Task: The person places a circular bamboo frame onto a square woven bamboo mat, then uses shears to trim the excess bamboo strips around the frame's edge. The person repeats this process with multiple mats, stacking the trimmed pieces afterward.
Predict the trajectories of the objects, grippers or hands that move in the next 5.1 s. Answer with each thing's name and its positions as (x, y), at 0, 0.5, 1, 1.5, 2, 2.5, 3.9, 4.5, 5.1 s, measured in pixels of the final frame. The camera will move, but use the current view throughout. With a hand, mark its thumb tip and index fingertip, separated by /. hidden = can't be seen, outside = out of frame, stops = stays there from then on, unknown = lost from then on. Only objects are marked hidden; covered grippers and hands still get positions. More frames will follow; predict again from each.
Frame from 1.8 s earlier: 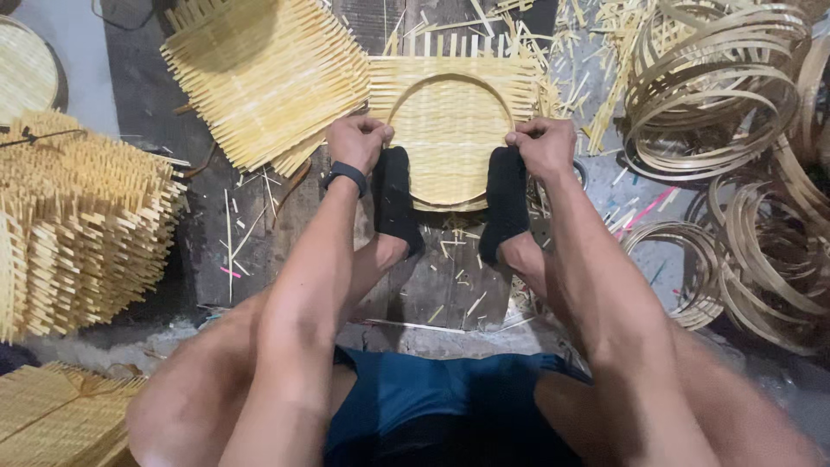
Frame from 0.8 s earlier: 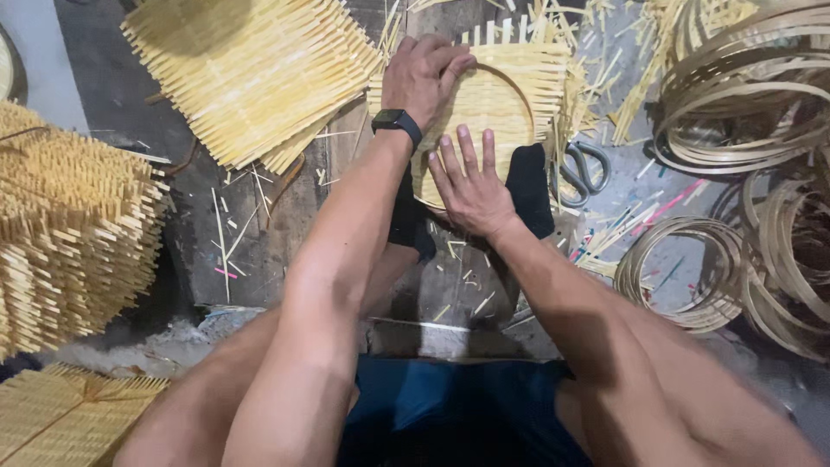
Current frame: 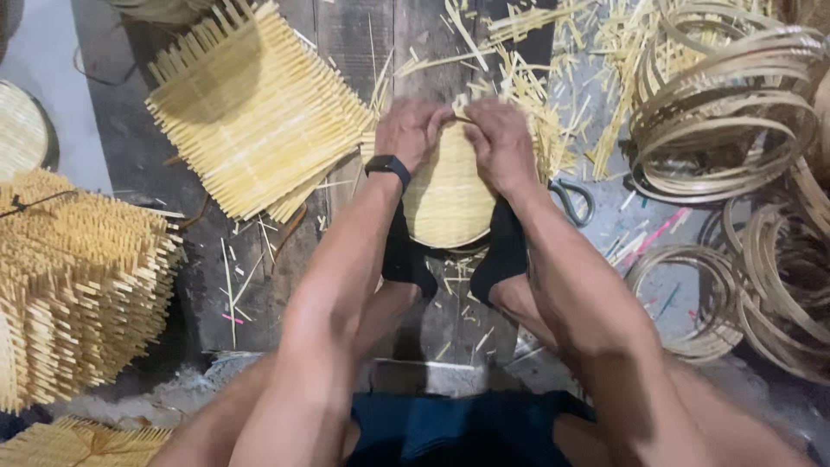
woven bamboo mat: (453, 182) (446, 178) (444, 194) (445, 194) (514, 190) (463, 215) (452, 209) (447, 201) (460, 207)
circular bamboo frame: (453, 183) (446, 179) (444, 194) (445, 194) (496, 193) (451, 209) (452, 202) (447, 199) (459, 204)
round wooden mold with base: hidden hidden hidden hidden (489, 161) (448, 206) (452, 199) (449, 197) (460, 203)
large metal shears: (568, 196) (568, 196) (568, 196) (568, 196) (568, 196) (559, 203) (520, 230) (525, 235) (532, 197)
left hand: (447, 112)/(443, 114) (442, 105)/(421, 119) (393, 157)/(389, 165) (391, 155)/(394, 158) (491, 216)/(494, 206) (447, 241)/(429, 192) (469, 224)/(449, 172) (477, 217)/(420, 169) (481, 226)/(447, 164)
right hand: (469, 131)/(473, 110) (482, 93)/(465, 101) (397, 132)/(426, 135) (422, 121)/(436, 119) (625, 220)/(632, 216) (572, 226)/(579, 195) (504, 227)/(513, 239) (509, 226)/(518, 246) (541, 213)/(561, 199)

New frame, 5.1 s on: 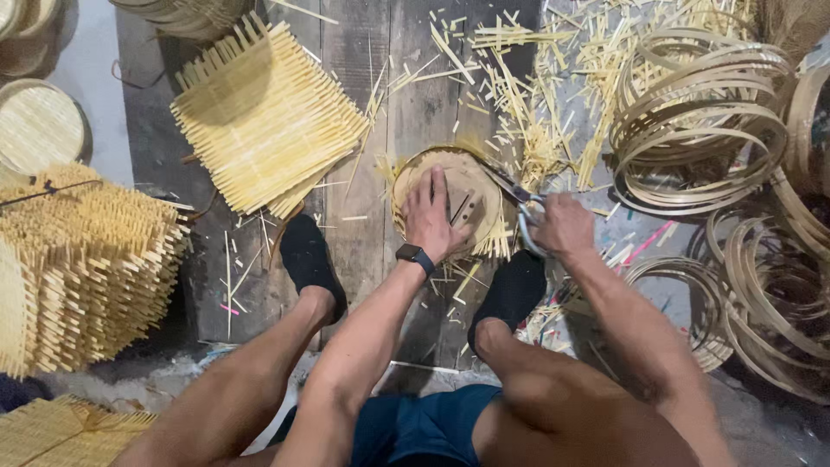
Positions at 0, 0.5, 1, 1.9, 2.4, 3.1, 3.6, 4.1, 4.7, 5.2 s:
round wooden mold with base: (449, 201) (449, 201) (446, 204) (454, 208) (446, 202) (449, 209) (451, 205) (447, 208) (447, 209) (459, 215)
large metal shears: (521, 201) (532, 192) (524, 190) (514, 177) (517, 182) (513, 179) (527, 190) (533, 193) (571, 183) (573, 188)
left hand: (469, 225)/(437, 163) (445, 239)/(461, 173) (469, 223)/(432, 169) (441, 231)/(477, 187) (465, 232)/(440, 169) (439, 246)/(473, 183) (464, 235)/(447, 167) (442, 238)/(468, 178) (443, 185)/(437, 155) (466, 171)/(464, 166)
right hand: (531, 218)/(551, 205) (542, 210)/(558, 191) (534, 206)/(557, 195) (530, 196)/(544, 194) (533, 195)/(550, 181) (522, 195)/(543, 176) (528, 200)/(547, 184) (532, 202)/(552, 189) (559, 195)/(579, 192) (508, 205)/(512, 208)

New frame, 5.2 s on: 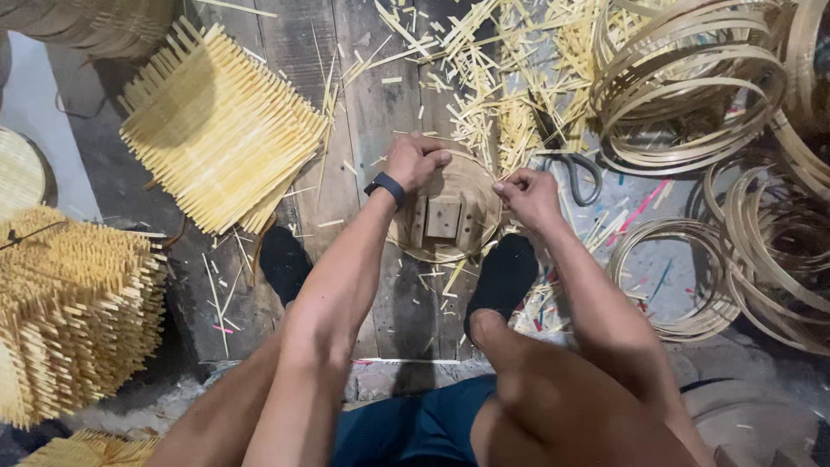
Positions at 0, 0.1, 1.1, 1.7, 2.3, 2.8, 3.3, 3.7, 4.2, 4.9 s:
woven bamboo mat: (444, 201) (445, 201) (443, 207) (441, 189) (449, 188) (444, 151) (407, 175) hidden hidden hidden
circular bamboo frame: (444, 201) (445, 201) (443, 207) (441, 189) (449, 191) (444, 154) (407, 175) hidden hidden hidden
round wooden mold with base: (444, 205) (445, 205) (443, 208) (441, 189) (459, 212) (456, 185) (539, 204) (481, 201) (415, 177) (412, 178)
left hand: (447, 156)/(445, 150) (447, 155)/(444, 147) (393, 197)/(384, 195) (416, 228)/(421, 232) (439, 218)/(422, 184) (411, 161)/(416, 152) (364, 196)/(372, 197) (440, 162)/(447, 173) (264, 160)/(237, 131) (288, 176)/(291, 182)
right hand: (496, 186)/(502, 188) (496, 184)/(502, 186) (496, 207)/(502, 206) (480, 213)/(480, 219) (460, 203)/(458, 184) (460, 198)/(462, 180) (571, 212)/(552, 180) (528, 202)/(502, 178) (459, 202)/(456, 209) (511, 183)/(487, 186)

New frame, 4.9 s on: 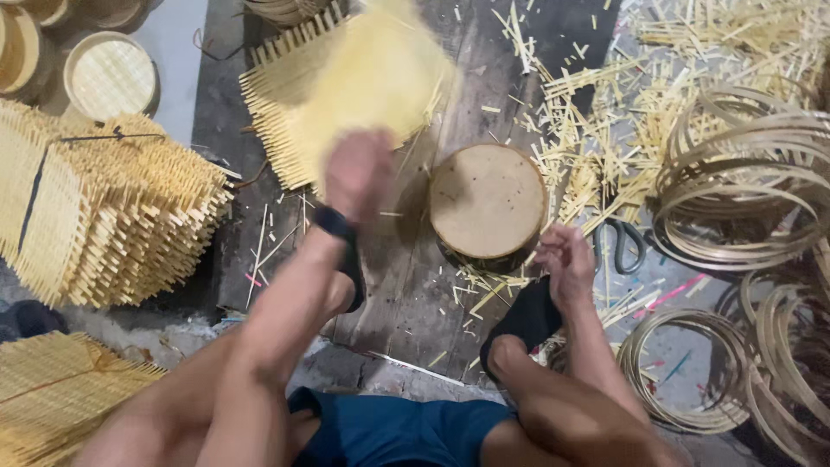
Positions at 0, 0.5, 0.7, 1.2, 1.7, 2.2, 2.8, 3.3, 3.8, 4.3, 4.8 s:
woven bamboo mat: (373, 91) (498, 195) stops
circular bamboo frame: hidden hidden hidden hidden (722, 245) (556, 267) (517, 251) (493, 197) (494, 199) (500, 199) (494, 207)
left hand: (389, 164)/(388, 170) (435, 196)/(414, 178) (434, 196)/(429, 189) (431, 197)/(412, 179) (409, 173)/(384, 153) (504, 160)/(532, 173) (446, 162)/(454, 184) (436, 184)/(435, 168) (437, 188)/(435, 179) stops
right hand: (577, 232)/(551, 229) (547, 227)/(553, 222) (547, 223)/(554, 220) (698, 225)/(711, 223) (800, 247)/(806, 247) (599, 325)/(599, 312) (630, 164)/(612, 199) (555, 205)/(561, 198) (555, 206)/(562, 201) (562, 208)/(567, 205) (554, 209)/(559, 202)

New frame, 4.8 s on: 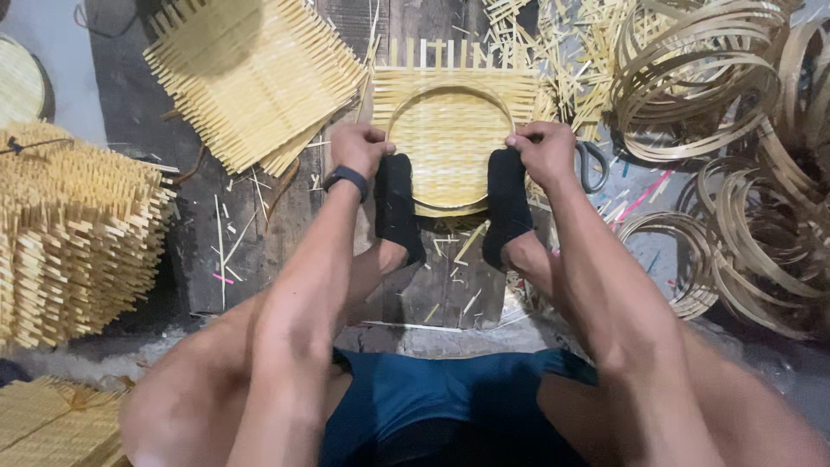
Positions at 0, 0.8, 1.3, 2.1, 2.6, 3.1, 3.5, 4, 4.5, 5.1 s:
round wooden mold with base: hidden hidden hidden hidden hidden (458, 164) (459, 153) (485, 153) (474, 140) (468, 140)
large metal shears: (586, 158) (586, 158) (586, 158) (586, 158) (586, 158) (586, 158) (586, 158) (586, 158) (576, 191) (554, 171)
woven bamboo mat: (454, 132) (473, 125) (458, 139) (449, 145) (453, 149) (459, 161) (463, 148) (484, 148) (475, 138) (468, 138)
circular bamboo frame: (450, 148) (462, 135) (458, 141) (449, 146) (453, 149) (458, 164) (462, 153) (484, 153) (473, 141) (468, 140)
left hand: (389, 143)/(384, 136) (451, 69)/(453, 71) (457, 71)/(457, 72) (404, 108)/(398, 111) (448, 113)/(432, 83) (428, 218)/(437, 206) (380, 180)/(381, 161) (485, 184)/(464, 136) (494, 177)/(472, 121) (498, 160)/(473, 116)
right hand: (511, 137)/(515, 129) (416, 187)/(416, 157) (479, 78)/(488, 77) (417, 69)/(441, 69) (585, 85)/(595, 85) (510, 189)/(531, 145) (432, 168)/(475, 113) (536, 150)/(565, 128) (570, 205)/(566, 206) (533, 192)/(536, 196)

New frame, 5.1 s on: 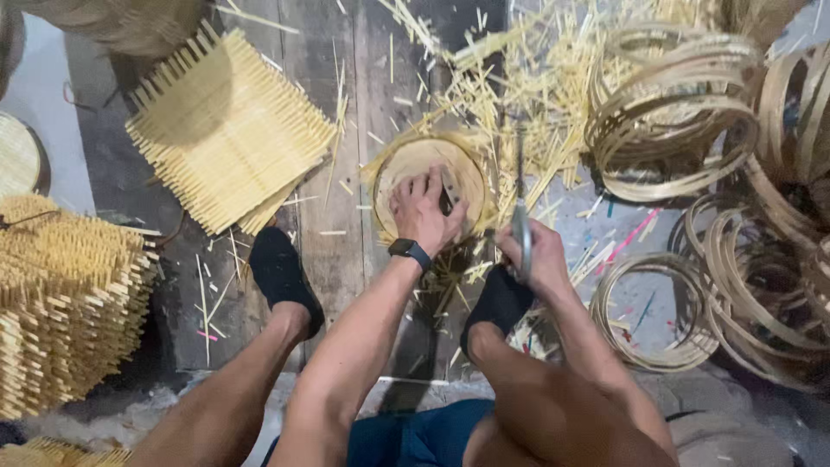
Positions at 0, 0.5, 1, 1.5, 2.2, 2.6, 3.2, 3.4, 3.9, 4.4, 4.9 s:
round wooden mold with base: (429, 191) (436, 199) (441, 205) (436, 205) (436, 209) (434, 205) (435, 209) (432, 203) (435, 204) (444, 210) (436, 212)
large metal shears: (520, 218) (525, 196) (515, 186) (525, 193) (518, 191) (510, 189) (510, 185) (512, 185) (521, 192) (506, 186) (508, 193)
woven bamboo mat: (429, 188) (439, 198) (445, 205) (438, 207) (436, 209) (432, 205) (433, 206) (432, 200) (437, 202) (444, 210) (436, 212)
circular bamboo frame: (429, 191) (436, 199) (441, 205) (436, 206) (436, 209) (434, 205) (435, 209) (432, 203) (435, 204) (444, 210) (436, 212)
left hand: (464, 207)/(436, 164) (458, 240)/(421, 173) (443, 241)/(435, 171) (460, 230)/(408, 174) (437, 236)/(440, 181) (463, 231)/(448, 186) (471, 233)/(424, 179) (450, 236)/(433, 172) (467, 237)/(421, 173) (436, 231)/(460, 184) (462, 251)/(454, 189)
right hand: (499, 239)/(505, 242) (522, 215)/(553, 193) (518, 190)/(542, 184) (532, 195)/(545, 185) (514, 202)/(542, 184) (511, 199)/(536, 179) (509, 204)/(542, 175) (512, 195)/(533, 182) (533, 216)/(546, 194) (512, 199)/(543, 181) (526, 196)/(542, 182)

